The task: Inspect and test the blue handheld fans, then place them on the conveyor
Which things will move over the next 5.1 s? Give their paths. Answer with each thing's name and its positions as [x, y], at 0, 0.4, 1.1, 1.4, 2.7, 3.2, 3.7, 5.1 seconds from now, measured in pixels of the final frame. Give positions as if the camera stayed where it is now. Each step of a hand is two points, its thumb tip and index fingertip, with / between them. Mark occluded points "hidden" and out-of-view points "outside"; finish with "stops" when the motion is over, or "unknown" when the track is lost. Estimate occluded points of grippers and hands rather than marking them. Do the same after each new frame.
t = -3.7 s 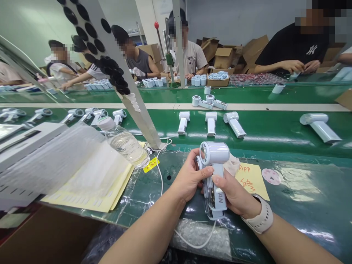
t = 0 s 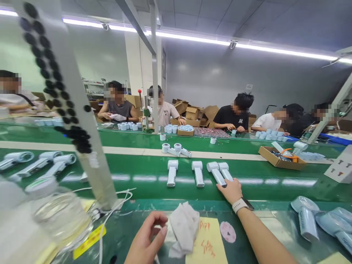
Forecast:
light blue handheld fan: [216, 174] [160, 221] [133, 218] [132, 227] [128, 236] [117, 241] [134, 245] [154, 239]
light blue handheld fan: [225, 172] [170, 206] [139, 215] [143, 220] [143, 225] [142, 227] [151, 234] [182, 238]
light blue handheld fan: [198, 173] [198, 173] [198, 173] [198, 173] [198, 173] [198, 173] [217, 175] hidden
white charging cable: [102, 235] [102, 235] outside outside outside outside outside outside
right hand: [218, 186]/[222, 184] [173, 243]/[176, 217] outside outside [153, 263]/outside outside [213, 185]/[212, 185] [178, 238]/[183, 225]

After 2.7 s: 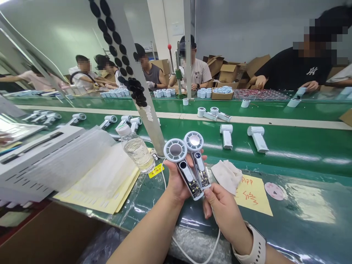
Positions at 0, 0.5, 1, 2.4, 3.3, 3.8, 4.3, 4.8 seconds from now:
light blue handheld fan: [182, 166] [174, 167] [187, 172] [202, 171] [221, 182] [198, 196] [194, 202] [192, 201]
light blue handheld fan: [197, 158] [196, 159] [204, 166] [224, 176] [228, 178] stops
light blue handheld fan: [257, 138] [257, 138] [261, 135] hidden [204, 181] stops
white charging cable: [205, 261] [212, 234] outside stops
left hand: [166, 162]/[190, 168] [164, 157]/[185, 168] [171, 159]/[193, 172] [196, 171]/[210, 160] [115, 203]/[125, 198] [137, 198]/[137, 200] [182, 188]/[186, 190] [182, 190]/[187, 199]
right hand: [203, 185]/[204, 202] [205, 191]/[207, 207] [253, 145]/[252, 145] [221, 176]/[222, 169] [222, 185]/[212, 185] [200, 231]/[189, 191] [199, 240]/[188, 194] [192, 238]/[186, 191]

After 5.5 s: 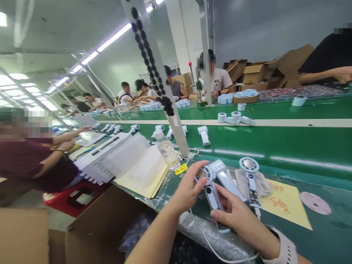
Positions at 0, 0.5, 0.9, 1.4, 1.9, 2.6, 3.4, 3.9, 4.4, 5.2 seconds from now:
light blue handheld fan: [212, 194] [228, 190] [227, 191] [220, 186] [205, 192] [196, 203] [205, 209] [190, 232] [121, 231] hidden
clear bubble wrap bag: hidden hidden [140, 169] [175, 188] [169, 201] [162, 210] [176, 193] [189, 241] [120, 230] hidden
left hand: [209, 180]/[209, 164] [138, 167]/[142, 163] [128, 173]/[133, 173] [189, 197]/[191, 199] [185, 195]/[185, 190] [181, 186]/[178, 182] [191, 205]/[201, 191] [170, 207]/[174, 186] [103, 183]/[96, 181] [216, 158]/[215, 150]
right hand: [210, 212]/[205, 184] [225, 196]/[218, 186] [221, 192]/[221, 186] [215, 201]/[215, 182] [211, 202]/[208, 189] [209, 218]/[200, 197] [209, 220]/[202, 218] [245, 239]/[220, 221] [233, 198]/[222, 196] [259, 153]/[256, 156]

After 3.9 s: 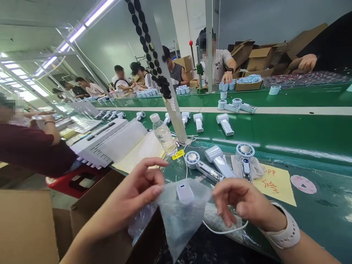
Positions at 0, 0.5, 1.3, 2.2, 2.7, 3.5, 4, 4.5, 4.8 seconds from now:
light blue handheld fan: [183, 209] [118, 209] hidden hidden hidden hidden hidden hidden hidden
light blue handheld fan: [246, 160] [246, 160] [246, 160] [238, 157] [206, 133] [195, 134] [191, 133] [207, 142] [213, 135]
light blue handheld fan: [225, 124] [225, 124] [225, 124] [248, 149] [215, 130] [207, 132] [205, 128] [218, 127] [236, 134]
white charging cable: [217, 232] [217, 232] [217, 232] [217, 232] [217, 232] [201, 212] [203, 212] [208, 200] [208, 200]
clear bubble wrap bag: [181, 216] [117, 208] hidden hidden hidden hidden hidden hidden hidden
left hand: [162, 186]/[167, 168] [97, 167]/[90, 165] [211, 145]/[211, 137] [230, 156]/[232, 156] [205, 136]/[218, 137] [185, 127]/[203, 136] [177, 133]/[202, 143] [209, 149]/[216, 150] [211, 131]/[218, 142]
right hand: [233, 213]/[211, 199] [225, 179]/[215, 178] [254, 140]/[251, 143] [239, 173]/[248, 171] [214, 158]/[215, 152] [206, 162]/[207, 175] [212, 158]/[213, 174] [224, 154]/[221, 145] [231, 147]/[235, 140]

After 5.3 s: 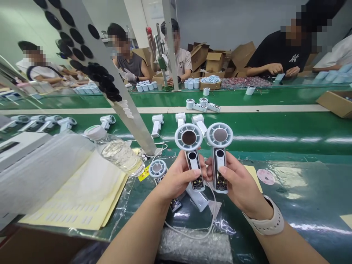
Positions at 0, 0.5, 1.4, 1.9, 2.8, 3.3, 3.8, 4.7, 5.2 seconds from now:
light blue handheld fan: [191, 153] [191, 152] [191, 153] [190, 152] [198, 153] [198, 157] [205, 159] [148, 191] [165, 162]
light blue handheld fan: [219, 154] [218, 155] [217, 158] [219, 158] [223, 159] [230, 162] [232, 160] [255, 213] [275, 162]
left hand: [203, 172]/[198, 158] [202, 170]/[198, 152] [199, 161]/[198, 156] [198, 159]/[195, 154] [197, 162]/[195, 150] [196, 157]/[204, 159] [203, 170]/[202, 154] [178, 187]/[189, 175] [186, 163]/[183, 151]
right hand: [217, 164]/[212, 160] [215, 165]/[210, 159] [214, 161]/[211, 161] [215, 159]/[212, 163] [230, 150]/[218, 151] [235, 154]/[226, 159] [235, 149]/[230, 140] [244, 190]/[248, 170] [238, 162]/[242, 152]

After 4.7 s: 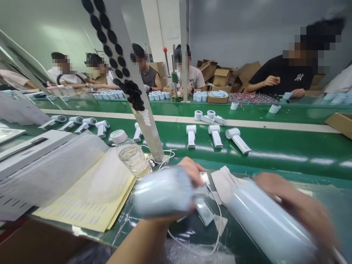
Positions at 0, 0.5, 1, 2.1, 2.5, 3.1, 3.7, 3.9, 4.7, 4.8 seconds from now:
light blue handheld fan: [163, 192] [178, 167] [180, 179] [208, 181] [229, 168] outside hidden hidden hidden hidden
light blue handheld fan: [267, 220] [283, 178] [301, 183] [219, 174] [251, 174] outside hidden hidden hidden hidden
light blue handheld fan: [237, 139] [237, 139] [237, 139] [237, 139] [237, 139] [237, 139] [246, 132] [220, 135] [199, 159] [192, 155]
light blue handheld fan: [215, 135] [215, 135] [215, 135] [215, 135] [215, 135] [215, 135] [232, 133] [212, 135] [185, 163] [178, 160]
white charging cable: [198, 255] [198, 255] [198, 255] [198, 255] [198, 255] [197, 248] [210, 231] [191, 255] [199, 250] [198, 261]
left hand: [193, 190]/[202, 181] [199, 170]/[195, 159] [212, 184]/[204, 178] [207, 165]/[205, 157] [209, 168]/[219, 163] [208, 181]/[209, 179] [207, 175]/[213, 171] [207, 164]/[210, 164] [168, 151]/[195, 159] [161, 151]/[188, 157]
right hand: [253, 203]/[257, 183] [248, 174]/[252, 165] [270, 183]/[263, 178] [217, 176]/[214, 161] [233, 186]/[250, 151] [337, 189]/[339, 174] [235, 140]/[239, 138] [233, 143]/[239, 141] [204, 188]/[199, 187] [202, 189]/[200, 190]

